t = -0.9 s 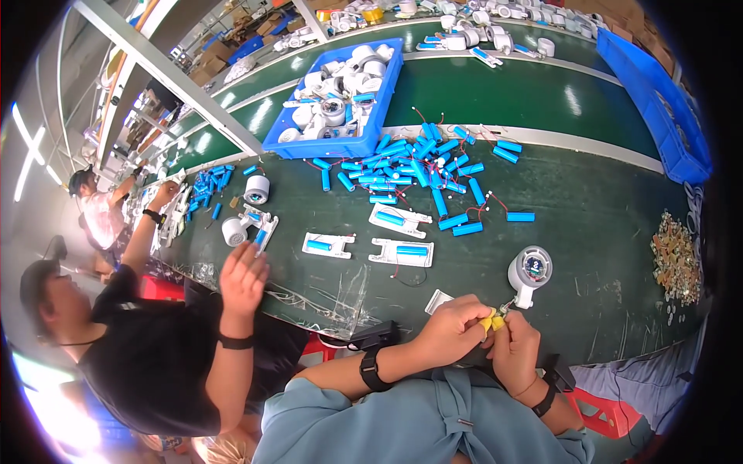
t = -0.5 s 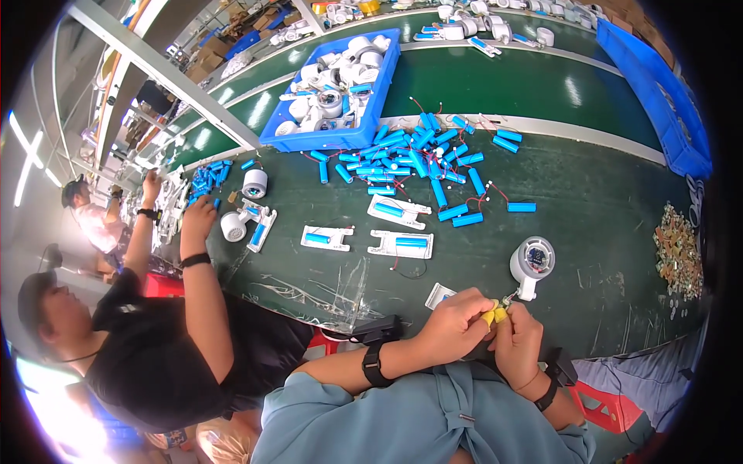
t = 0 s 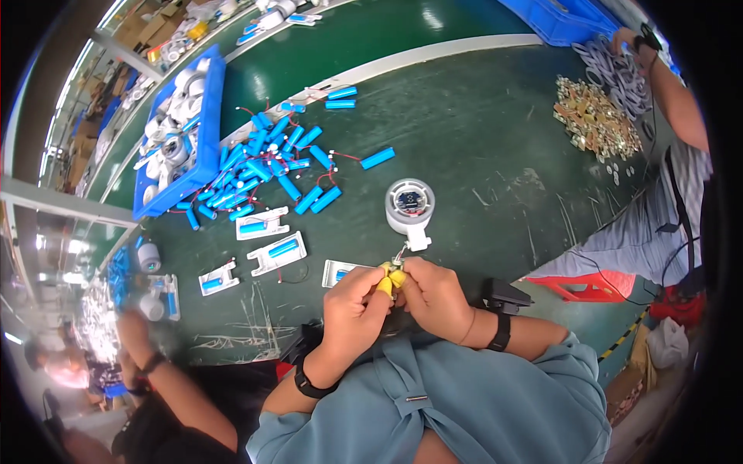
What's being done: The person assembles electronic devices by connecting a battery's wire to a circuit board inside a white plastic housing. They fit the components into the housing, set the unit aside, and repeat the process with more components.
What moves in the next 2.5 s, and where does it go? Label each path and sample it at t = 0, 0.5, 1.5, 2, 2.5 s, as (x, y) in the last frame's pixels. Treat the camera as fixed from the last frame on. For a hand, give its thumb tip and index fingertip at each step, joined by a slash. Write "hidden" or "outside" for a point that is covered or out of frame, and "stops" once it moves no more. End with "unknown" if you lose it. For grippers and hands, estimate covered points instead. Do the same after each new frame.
round white plastic fan housing: (410, 205) (410, 205) (410, 205) (402, 226) (404, 252)
small wired circuit board: (395, 267) (391, 270) (383, 266) (375, 279) (380, 307)
left hand: (383, 287)/(391, 271) (371, 289)/(381, 273) (380, 282)/(379, 268) (373, 297)/(372, 278) (375, 321)/(378, 307)
right hand: (405, 276)/(400, 275) (397, 282)/(396, 277) (387, 293)/(398, 284) (405, 258)/(415, 200) (411, 284)/(413, 222)

